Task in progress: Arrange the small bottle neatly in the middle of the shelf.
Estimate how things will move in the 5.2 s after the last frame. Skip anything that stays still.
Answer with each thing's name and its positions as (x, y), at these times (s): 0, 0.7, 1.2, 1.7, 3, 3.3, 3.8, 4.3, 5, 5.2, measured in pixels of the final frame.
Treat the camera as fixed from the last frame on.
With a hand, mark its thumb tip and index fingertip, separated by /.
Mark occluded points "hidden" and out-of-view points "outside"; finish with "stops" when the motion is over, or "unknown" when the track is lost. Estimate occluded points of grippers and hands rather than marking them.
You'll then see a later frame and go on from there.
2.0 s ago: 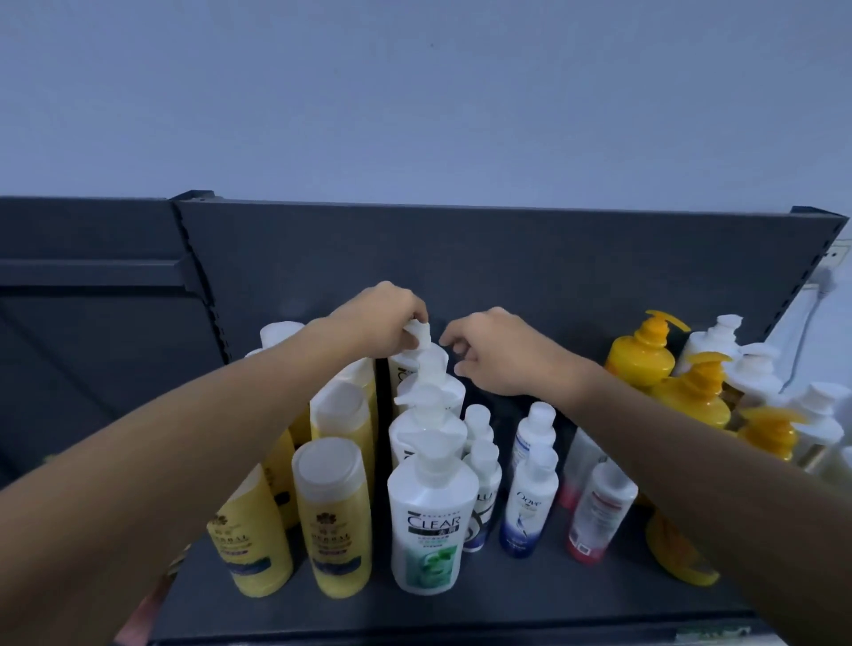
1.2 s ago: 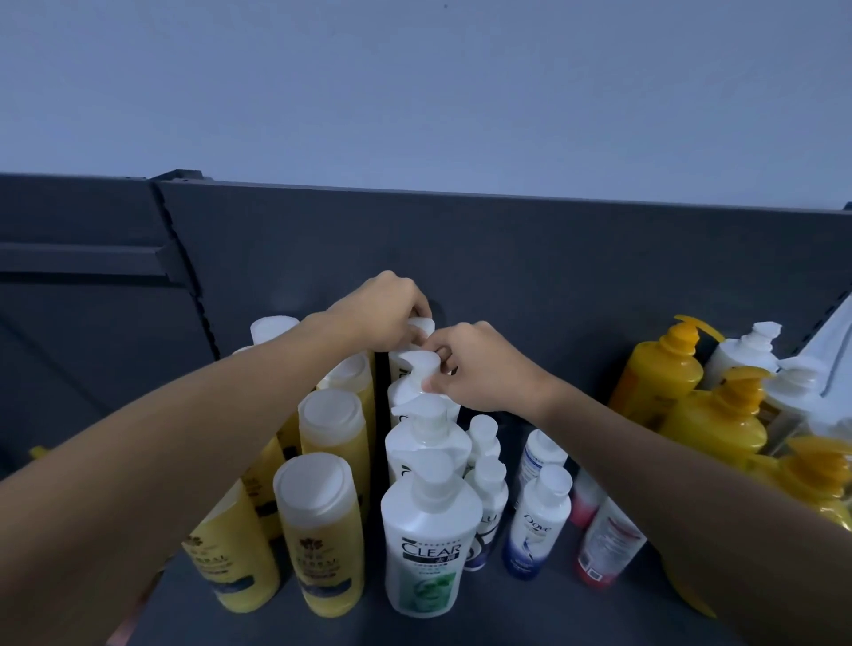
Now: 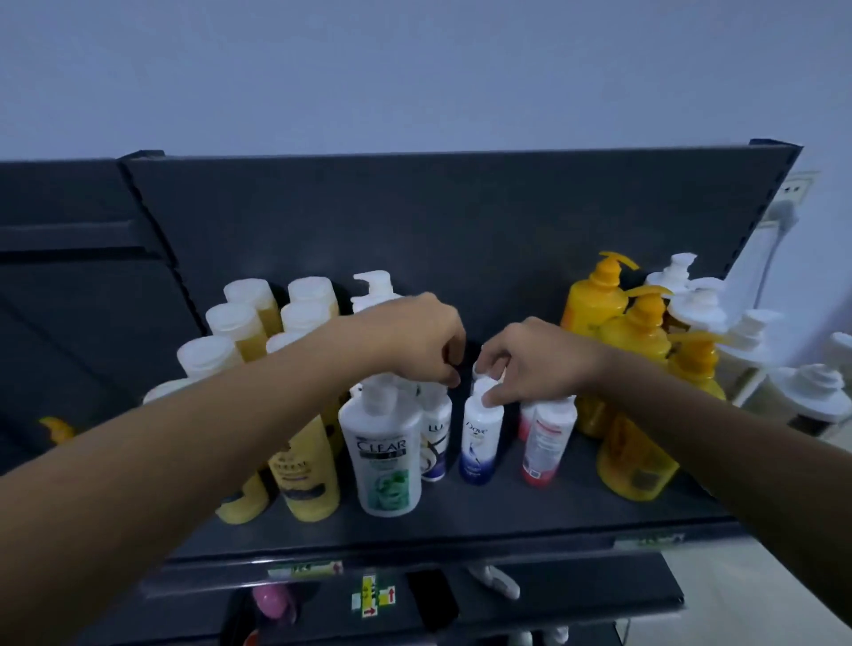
small white Lux bottle: (434, 433) (454, 456) stops
small white and blue Dove bottle: (481, 432) (501, 446) stops
small white Lux bottle: hidden hidden hidden hidden (451, 386) (456, 385) (459, 386) (471, 395) stops
small white and blue Dove bottle: (485, 375) (485, 375) (485, 375) (485, 375) (488, 385) (490, 384) (493, 384) stops
small white and pink Dove bottle: (527, 420) (527, 420) (527, 420) (527, 420) (527, 420) (527, 420) (527, 420) (527, 420) (536, 382) (538, 385)
left hand: (459, 376)/(457, 361) (468, 415)/(465, 399) (466, 419)/(473, 401) (472, 394)/(468, 371) (457, 363)/(439, 353) (459, 360)/(448, 354) (459, 362)/(447, 355) (480, 346)/(467, 329) (541, 352)/(565, 355) (556, 360)/(565, 357)
right hand: (482, 397)/(479, 375) (514, 412)/(494, 397) (520, 415)/(500, 399) (529, 394)/(500, 372) (481, 368)/(491, 357) (482, 371)/(490, 356) (489, 371)/(495, 359) (520, 355)/(520, 337) (568, 405)/(559, 386) (568, 409)/(588, 396)

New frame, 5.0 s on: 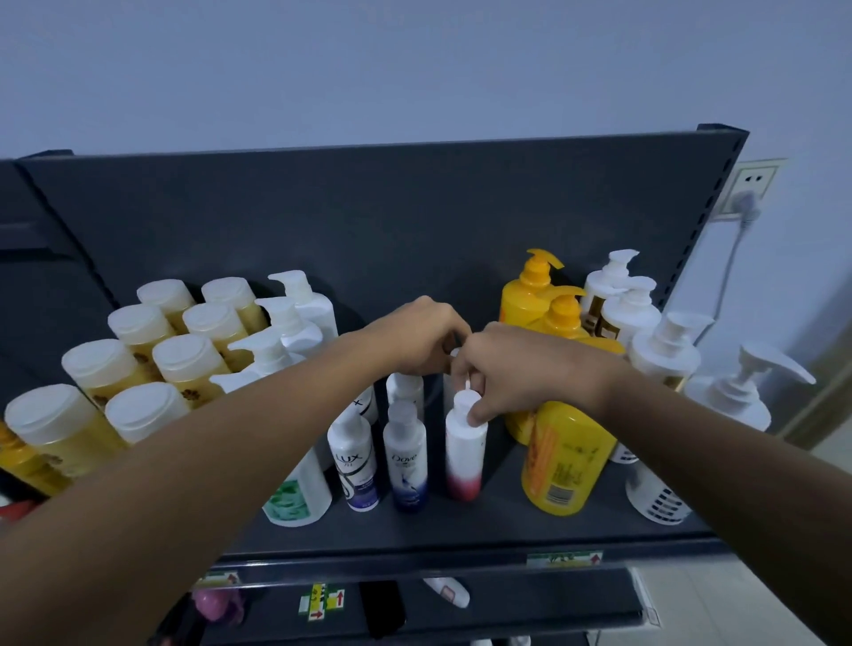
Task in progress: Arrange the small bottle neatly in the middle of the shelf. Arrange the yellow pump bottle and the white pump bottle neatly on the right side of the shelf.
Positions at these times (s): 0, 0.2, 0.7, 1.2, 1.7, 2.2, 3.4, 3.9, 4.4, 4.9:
small white and pink Dove bottle: (454, 388) (455, 392) (451, 395) (455, 399) (456, 401) (474, 403) stops
white pump bottle with gold band: (655, 373) (655, 373) (655, 373) (655, 373) (655, 373) (655, 373) (655, 373) (655, 373) (655, 373) (655, 394)
left hand: (449, 357)/(461, 361) (463, 366)/(460, 363) (454, 367)/(454, 378) (457, 370)/(464, 384) (459, 382)/(471, 382) (506, 335)/(507, 315) (560, 324)/(526, 319) (558, 326)/(528, 320) (680, 301)/(668, 269) (691, 334)/(671, 313)
right hand: (462, 416)/(459, 394) (462, 419)/(487, 405) (465, 423)/(468, 407) (467, 426)/(482, 414) (461, 430)/(476, 399) (566, 360)/(559, 317) (578, 389)/(618, 353) (577, 392)/(606, 363) (730, 365)/(712, 338) (754, 364)/(777, 370)

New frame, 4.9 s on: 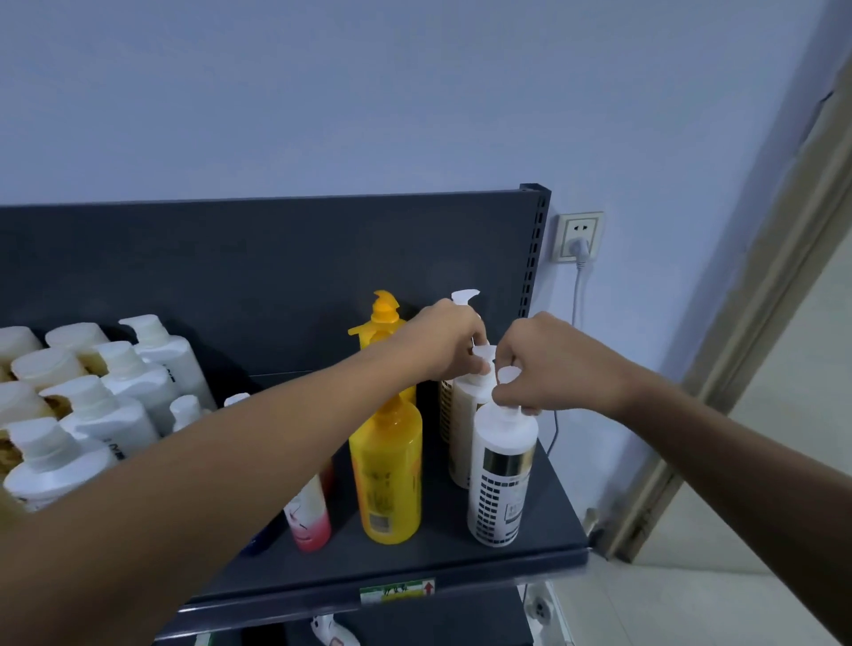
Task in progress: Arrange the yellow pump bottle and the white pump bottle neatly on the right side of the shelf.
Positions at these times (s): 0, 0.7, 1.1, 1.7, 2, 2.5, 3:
left hand: (490, 363)/(483, 345) (480, 356)/(490, 347) (451, 327)/(465, 318) (459, 301)/(465, 288) (468, 302)/(468, 298) (464, 301)/(464, 294) (414, 291)/(420, 277)
right hand: (512, 388)/(526, 392) (495, 376)/(512, 390) (502, 328)/(521, 351) (459, 330)/(459, 314) (463, 332)/(460, 320) (464, 333)/(462, 323) (430, 316)/(435, 297)

